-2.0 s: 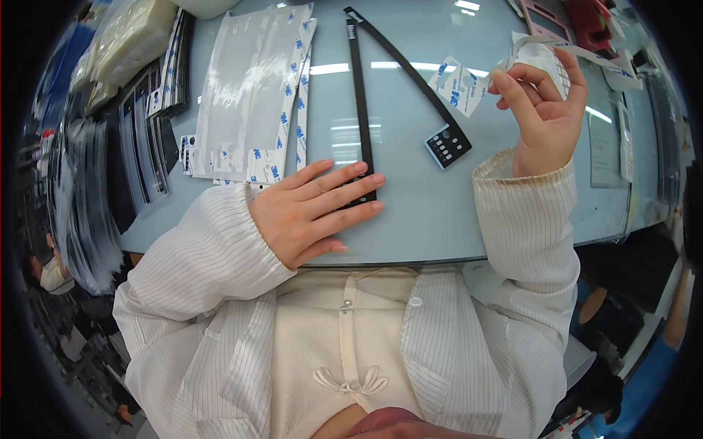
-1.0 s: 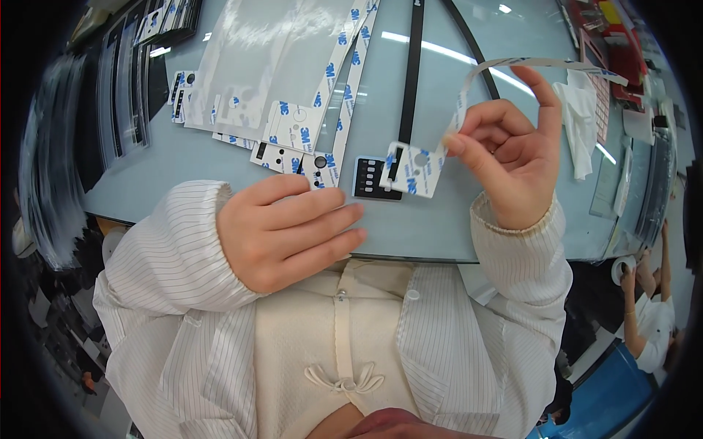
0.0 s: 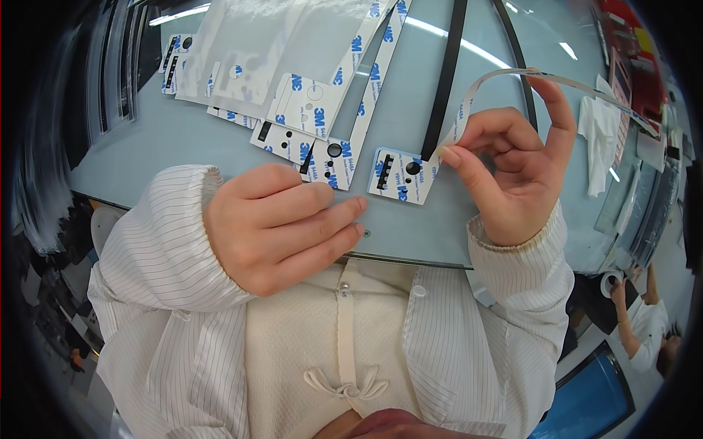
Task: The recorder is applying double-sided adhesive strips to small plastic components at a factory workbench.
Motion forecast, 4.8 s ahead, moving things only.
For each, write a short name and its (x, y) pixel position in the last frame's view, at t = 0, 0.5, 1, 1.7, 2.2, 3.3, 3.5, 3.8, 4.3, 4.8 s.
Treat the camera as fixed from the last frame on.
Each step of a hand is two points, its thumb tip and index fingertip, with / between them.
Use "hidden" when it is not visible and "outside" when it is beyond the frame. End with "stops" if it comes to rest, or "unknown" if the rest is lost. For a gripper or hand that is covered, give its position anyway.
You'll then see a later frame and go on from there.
white L-shaped 3M adhesive strip: (471, 100) (480, 103) (518, 154) (513, 142) (523, 130) (491, 111) (492, 108) (488, 116) (486, 120) (483, 119)
left hand: (321, 225)/(341, 218) (330, 227)/(354, 222) (350, 233)/(381, 217) (343, 235)/(361, 222) (349, 215)/(366, 193) (336, 205)/(381, 185) (332, 200)/(377, 180) (342, 206)/(376, 192) (350, 205)/(387, 192) (355, 209)/(384, 199)

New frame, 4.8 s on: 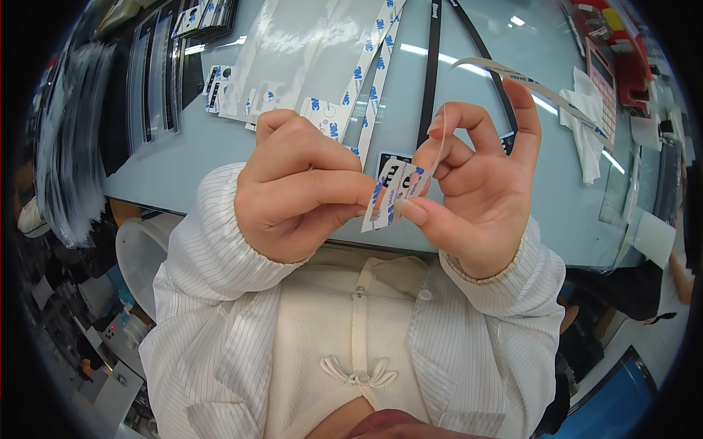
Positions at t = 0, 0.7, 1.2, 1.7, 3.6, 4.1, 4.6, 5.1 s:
white L-shaped 3M adhesive strip: (444, 132) (497, 124) (508, 119) (456, 123) (438, 127) stops
left hand: (355, 207)/(372, 195) (334, 183)/(358, 164) (337, 190)/(345, 173) (339, 231)/(357, 210) (353, 256)/(357, 232) (350, 254)/(354, 230) (360, 245)/(354, 221) (361, 245)/(358, 214)
right hand: (402, 216)/(501, 73) (448, 184)/(577, 100) (480, 162)/(577, 99) (446, 179)/(521, 80) (428, 183)/(493, 88) (426, 182)/(490, 87) stops

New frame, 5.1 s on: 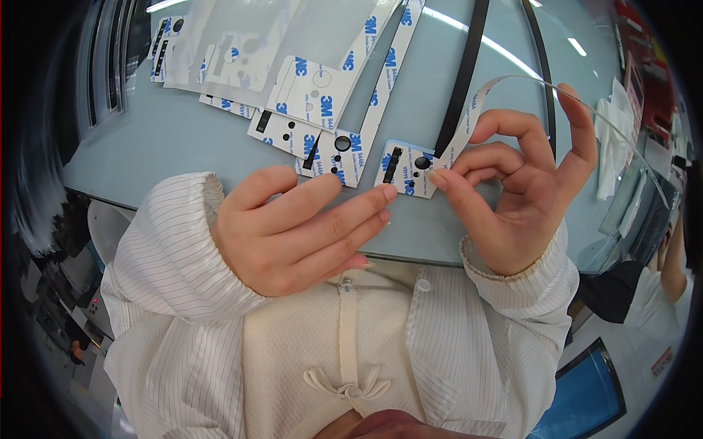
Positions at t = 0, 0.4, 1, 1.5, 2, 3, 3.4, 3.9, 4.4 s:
white L-shaped 3M adhesive strip: (475, 108) (479, 106) (495, 121) (511, 118) (491, 112) (490, 105) (487, 108) (488, 109) (485, 101)
left hand: (360, 247)/(357, 207) (360, 242)/(370, 203) (379, 261)/(420, 219) (367, 271)/(403, 240) (356, 268)/(398, 246) (360, 267)/(405, 246) (363, 277)/(409, 252) stops
right hand: (444, 177)/(560, 80) (449, 169)/(571, 84) (472, 163)/(567, 90) (474, 156)/(530, 80) (455, 146)/(513, 74) (469, 127)/(512, 83) (482, 100)/(504, 83) (494, 85)/(507, 80) (483, 73)/(501, 62)

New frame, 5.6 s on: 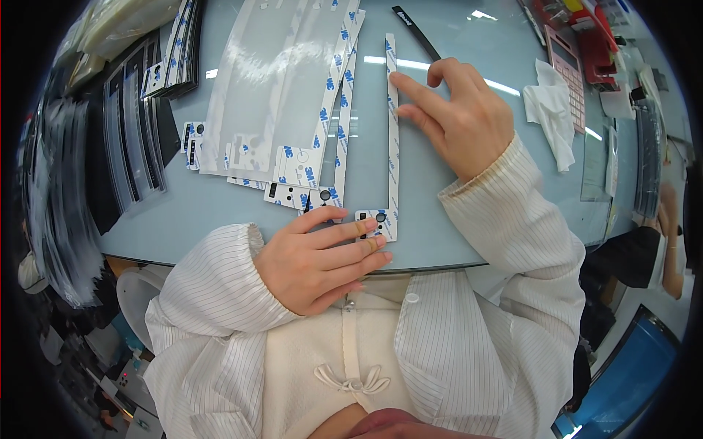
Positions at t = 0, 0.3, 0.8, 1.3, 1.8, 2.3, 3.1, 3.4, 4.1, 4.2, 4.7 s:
left hand: (353, 282)/(387, 256) (352, 281)/(387, 257) (356, 276)/(382, 250) (347, 272)/(371, 242) (325, 255)/(345, 227) (334, 257)/(357, 242) (335, 264)/(323, 250) (318, 249)/(300, 246) (307, 241)/(284, 251) (308, 248)/(284, 254) (307, 258)/(281, 250)
right hand: (407, 103)/(401, 73) (397, 74)/(392, 44) (405, 200)/(392, 158) (401, 225)/(393, 194) (394, 227)/(392, 204) (385, 248)/(379, 241) (429, 231)/(433, 225) (544, 233)/(542, 230) (518, 324)/(513, 320) (512, 331)/(506, 328) (548, 294)/(541, 292)

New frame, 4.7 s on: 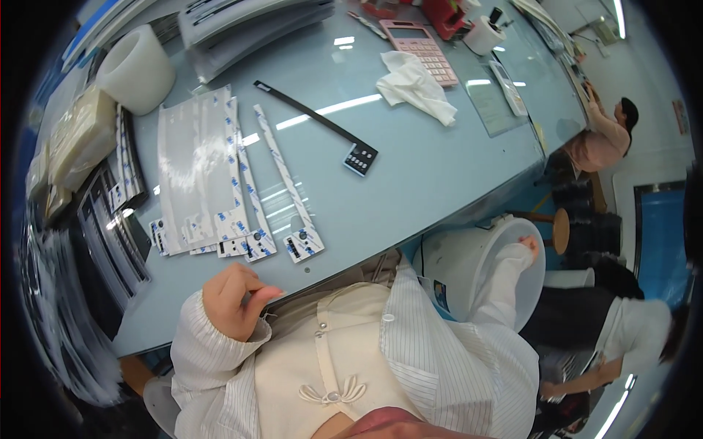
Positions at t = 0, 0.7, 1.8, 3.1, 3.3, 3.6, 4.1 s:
black L-shaped plastic panel: (321, 119) (312, 116) (318, 160) (314, 165) (319, 164) (317, 160) (314, 154)
white L-shaped 3M adhesive strip: (234, 167) (234, 167) (234, 167) (234, 167) (234, 167) (234, 167) (214, 173)
left hand: (276, 291)/(255, 292) (194, 279)/(177, 301) (214, 281)/(194, 288) outside unknown
right hand: (536, 233)/(529, 236) (369, 184)/(350, 165) (347, 244)/(344, 228) (354, 207)/(349, 198) (353, 205)/(351, 200) (347, 199)/(352, 192) (335, 212)/(339, 188)

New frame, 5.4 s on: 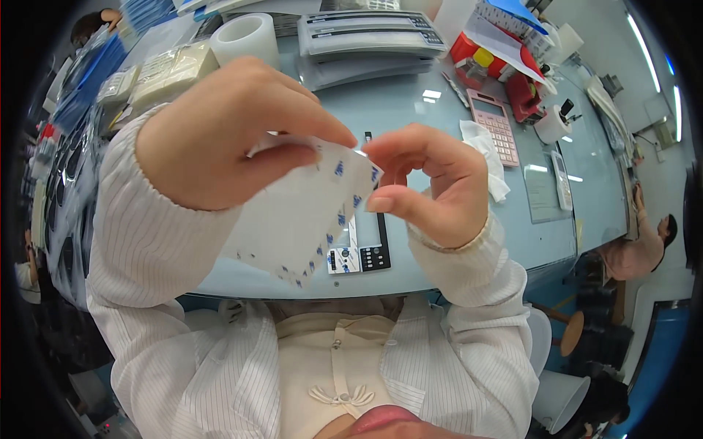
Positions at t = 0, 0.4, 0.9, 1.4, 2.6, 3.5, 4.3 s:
translucent white backing sheet: (294, 211) (304, 239) (304, 237) (310, 245) (300, 192) (294, 209) (313, 157)
white L-shaped 3M adhesive strip: (342, 219) (349, 241) (350, 239) (353, 240) (325, 222) (331, 196) (349, 190)
left hand: (291, 150)/(344, 143) (312, 182)/(340, 178) (313, 181)/(340, 177) (324, 168)/(367, 156) (263, 191)/(272, 168) (333, 141)/(329, 122) (334, 246)/(339, 192)
right hand: (368, 196)/(371, 158) (366, 197)/(367, 197) (377, 178)/(369, 186) (372, 169)/(364, 195) (367, 126)/(367, 133) (340, 181)/(342, 172) (350, 194)/(354, 187)

